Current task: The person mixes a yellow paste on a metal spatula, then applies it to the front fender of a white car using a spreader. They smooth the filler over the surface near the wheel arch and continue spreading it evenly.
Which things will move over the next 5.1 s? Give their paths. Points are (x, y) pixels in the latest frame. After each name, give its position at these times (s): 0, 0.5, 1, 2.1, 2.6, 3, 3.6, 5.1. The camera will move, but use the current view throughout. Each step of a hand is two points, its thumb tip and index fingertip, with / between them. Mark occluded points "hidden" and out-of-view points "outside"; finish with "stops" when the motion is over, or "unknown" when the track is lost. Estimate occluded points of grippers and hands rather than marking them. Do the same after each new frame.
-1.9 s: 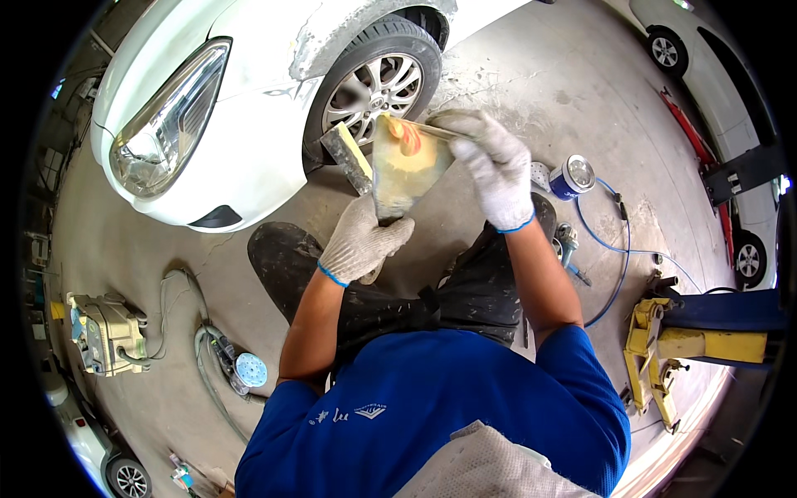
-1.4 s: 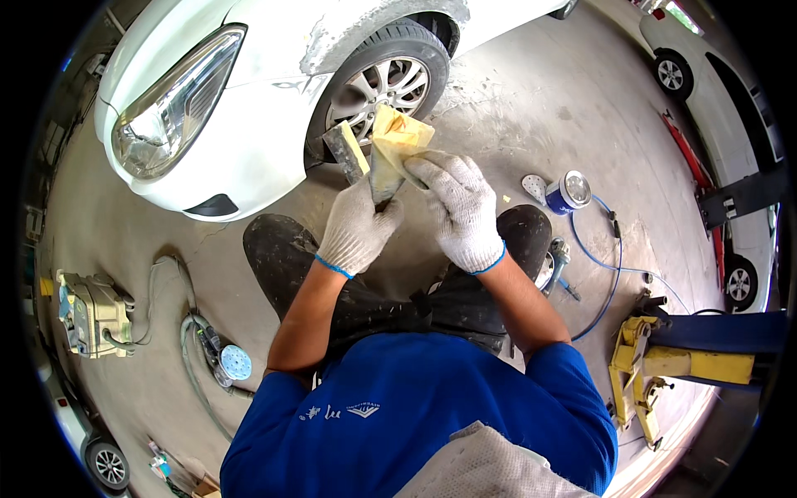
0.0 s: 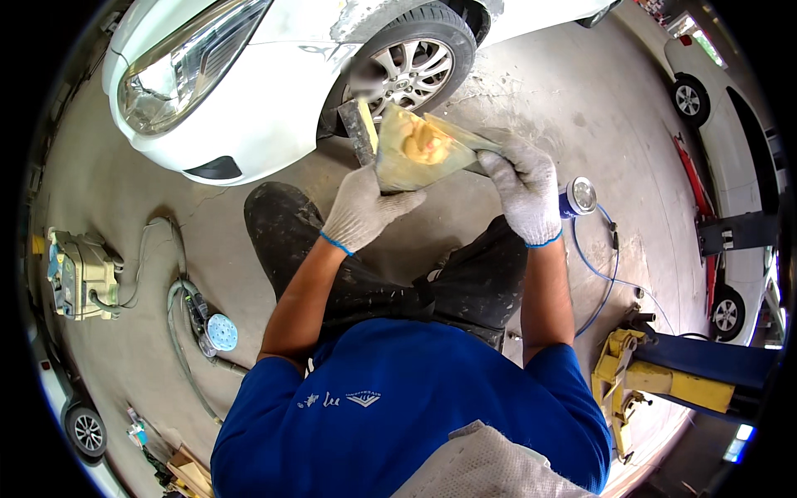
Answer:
triangular metal spatula: (406, 159) (409, 168) (424, 197) (429, 142) (431, 161) (427, 165) (422, 152) (418, 151)
flat rectangular spreader: (467, 144) (468, 150) (484, 155) (443, 191) (468, 167) (514, 128) (472, 146) (452, 132)
left hand: (422, 197)/(414, 179) (421, 206)/(412, 200) (418, 226)/(416, 212) (418, 174)/(414, 124) (415, 194)/(420, 149) (432, 208)/(425, 202) (425, 201)/(422, 188) (416, 195)/(411, 177)
right hand: (488, 156)/(478, 139) (489, 156)/(482, 134) (505, 145)/(501, 122) (465, 153)/(456, 143) (486, 147)/(477, 133) (529, 135)/(527, 119) (482, 163)/(467, 140) (481, 172)/(461, 134)

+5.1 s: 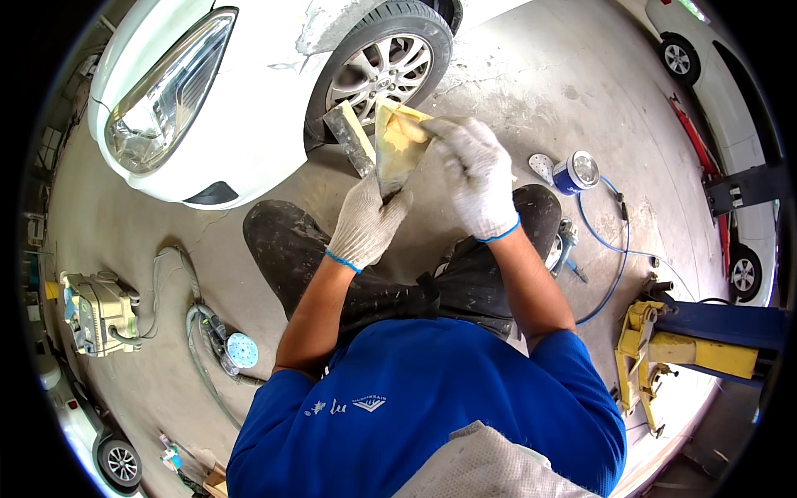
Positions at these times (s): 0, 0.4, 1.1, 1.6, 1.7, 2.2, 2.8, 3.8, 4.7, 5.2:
triangular metal spatula: (397, 149) (403, 154) (373, 153) (376, 160) (369, 158) (371, 152) (394, 150) (406, 146) (389, 139) (392, 148)
flat rectangular spreader: (423, 126) (439, 118) (430, 128) (416, 123) (417, 126) (436, 150) (437, 118) (454, 116) (419, 141) (446, 119)
left hand: (401, 193)/(395, 176) (413, 207)/(410, 196) (383, 198)/(380, 188) (387, 211)/(385, 200) (383, 210)/(380, 199) (379, 196)/(375, 178) (399, 210)/(399, 195) (407, 200)/(404, 186) (395, 187)/(393, 170) (400, 197)/(399, 186)
right hand: (460, 161)/(432, 126) (460, 141)/(440, 112) (441, 159)/(416, 131) (436, 136)/(414, 117) (439, 139)/(417, 124) (451, 161)/(426, 134) (455, 133)/(440, 116) (472, 134)/(455, 114) (449, 157)/(424, 131) (476, 133)/(456, 107)

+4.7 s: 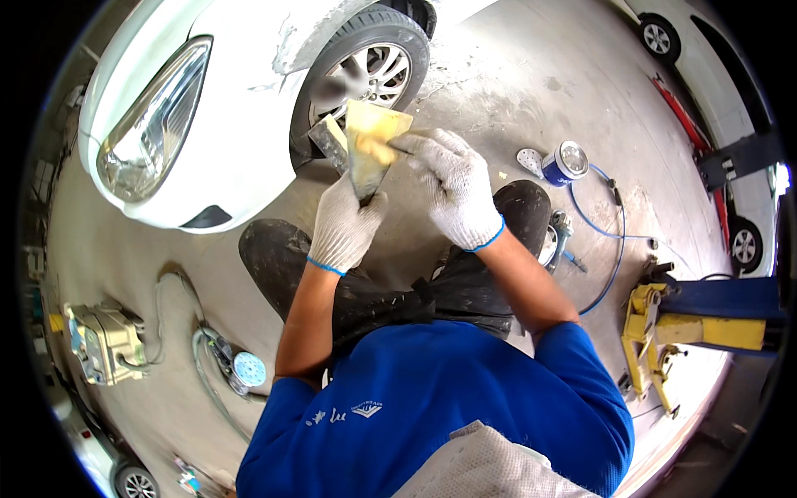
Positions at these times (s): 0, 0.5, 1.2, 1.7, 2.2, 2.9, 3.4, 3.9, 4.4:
flat rectangular spreader: (398, 149) (425, 125) (401, 150) (431, 107) (407, 145) (420, 125) (405, 146) (438, 106) (405, 148)
left hand: (381, 197)/(378, 180) (387, 206)/(385, 195) (383, 195)/(378, 183) (380, 198)/(378, 185) (386, 194)/(382, 179) (382, 193)/(377, 182) (388, 196)/(382, 187) (385, 196)/(383, 186) (387, 190)/(386, 173)
right hand: (430, 162)/(402, 139) (456, 135)/(433, 112) (437, 153)/(409, 138) (460, 135)/(434, 108) (439, 158)/(410, 136) (448, 153)/(423, 124) (440, 154)/(415, 135) (465, 132)/(444, 109) (430, 162)/(408, 143)

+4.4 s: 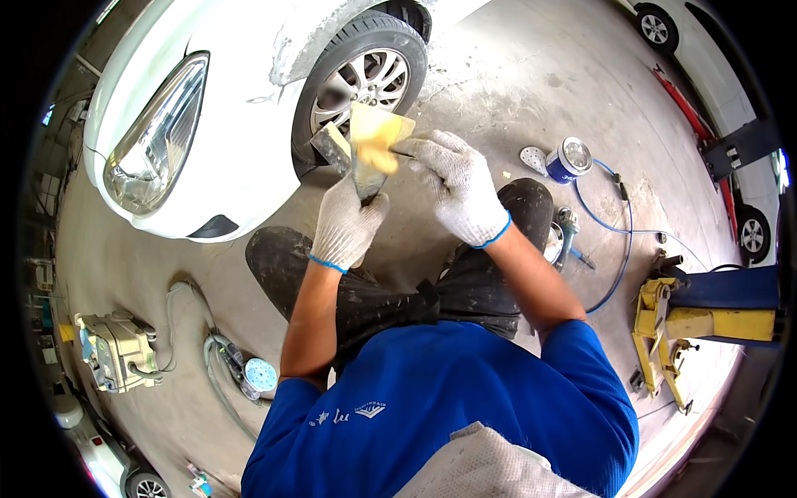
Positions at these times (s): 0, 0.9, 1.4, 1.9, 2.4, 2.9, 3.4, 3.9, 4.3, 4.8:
triangular metal spatula: (374, 152) (389, 158) (346, 177) (362, 178) (373, 167) (383, 167) (370, 165) (379, 167) (363, 161) (389, 169)
flat rectangular spreader: (401, 152) (416, 195) (407, 153) (409, 160) (400, 142) (418, 131) (393, 169) (407, 134) (443, 132) (418, 170)
left hand: (387, 194)/(385, 177) (382, 184)/(367, 140) (374, 208)/(369, 205) (386, 213)/(376, 206) (389, 210)/(383, 201) (398, 216)/(392, 216) (385, 210)/(381, 204) (395, 214)/(389, 214) (388, 206)/(383, 189) (390, 205)/(381, 172)
right hand: (426, 165)/(403, 147) (419, 148)/(405, 140) (429, 131)/(418, 118) (422, 151)/(404, 137) (429, 167)/(402, 142) (434, 142)/(412, 123) (434, 183)/(402, 159) (447, 157)/(423, 139) (459, 136)/(450, 121) (438, 144)/(425, 130)

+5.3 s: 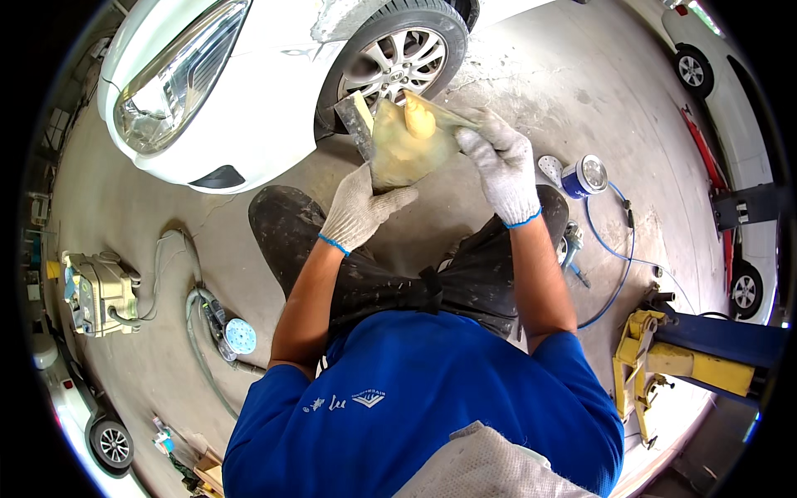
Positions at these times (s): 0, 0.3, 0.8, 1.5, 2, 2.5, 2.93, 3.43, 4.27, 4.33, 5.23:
triangular metal spatula: (405, 149) (384, 134) (411, 139) (403, 136) (408, 129) (408, 146) (403, 133) (406, 112) (412, 125) (410, 124) (430, 120)
flat rectangular spreader: (447, 117) (480, 121) (439, 126) (474, 103) (430, 181) (453, 138) (462, 104) (434, 126) (470, 94) (473, 95) (476, 92)
left hand: (416, 195)/(404, 180) (404, 183)/(393, 163) (416, 188)/(411, 166) (412, 188)/(407, 170) (398, 149)/(391, 97) (397, 178)/(400, 138) (421, 179)/(406, 169) (418, 159)/(409, 144) (427, 180)/(423, 163) (424, 177)/(419, 159) (436, 177)/(428, 170)
right hand: (464, 136)/(453, 117) (492, 138)/(476, 117) (465, 149)/(448, 124) (493, 119)/(481, 96) (452, 130)/(439, 118) (484, 112)/(472, 95) (468, 115)/(454, 91) (470, 162)/(441, 123) (491, 106)/(471, 78) (498, 108)/(475, 80) (496, 114)/(475, 86)

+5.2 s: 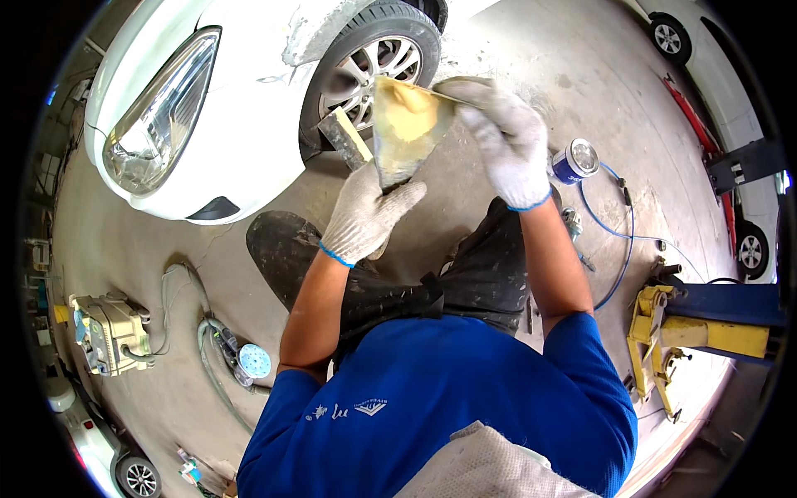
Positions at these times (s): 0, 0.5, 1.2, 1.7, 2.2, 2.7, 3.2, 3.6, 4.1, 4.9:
triangular metal spatula: (406, 131) (384, 134) (402, 133) (402, 133) (334, 130) (362, 141) (382, 140) (400, 140) (395, 138) (385, 161)
flat rectangular spreader: (445, 97) (401, 156) (444, 94) (425, 177) (467, 118) (443, 111) (406, 140) (441, 102) (420, 184) (435, 145)
left hand: (419, 186)/(411, 179) (401, 182)/(392, 163) (414, 189)/(411, 173) (388, 159)/(379, 109) (371, 173)/(366, 171) (385, 188)/(378, 175) (401, 184)/(391, 170) (409, 197)/(408, 186) (393, 161)/(373, 113) (404, 204)/(393, 193)
right hand: (467, 116)/(443, 92) (443, 178)/(408, 147) (462, 109)/(445, 88) (441, 123)/(429, 113) (484, 108)/(480, 94) (468, 131)/(454, 105) (437, 154)/(409, 136) (462, 124)/(442, 99) (429, 130)/(416, 122) (439, 136)/(423, 121)

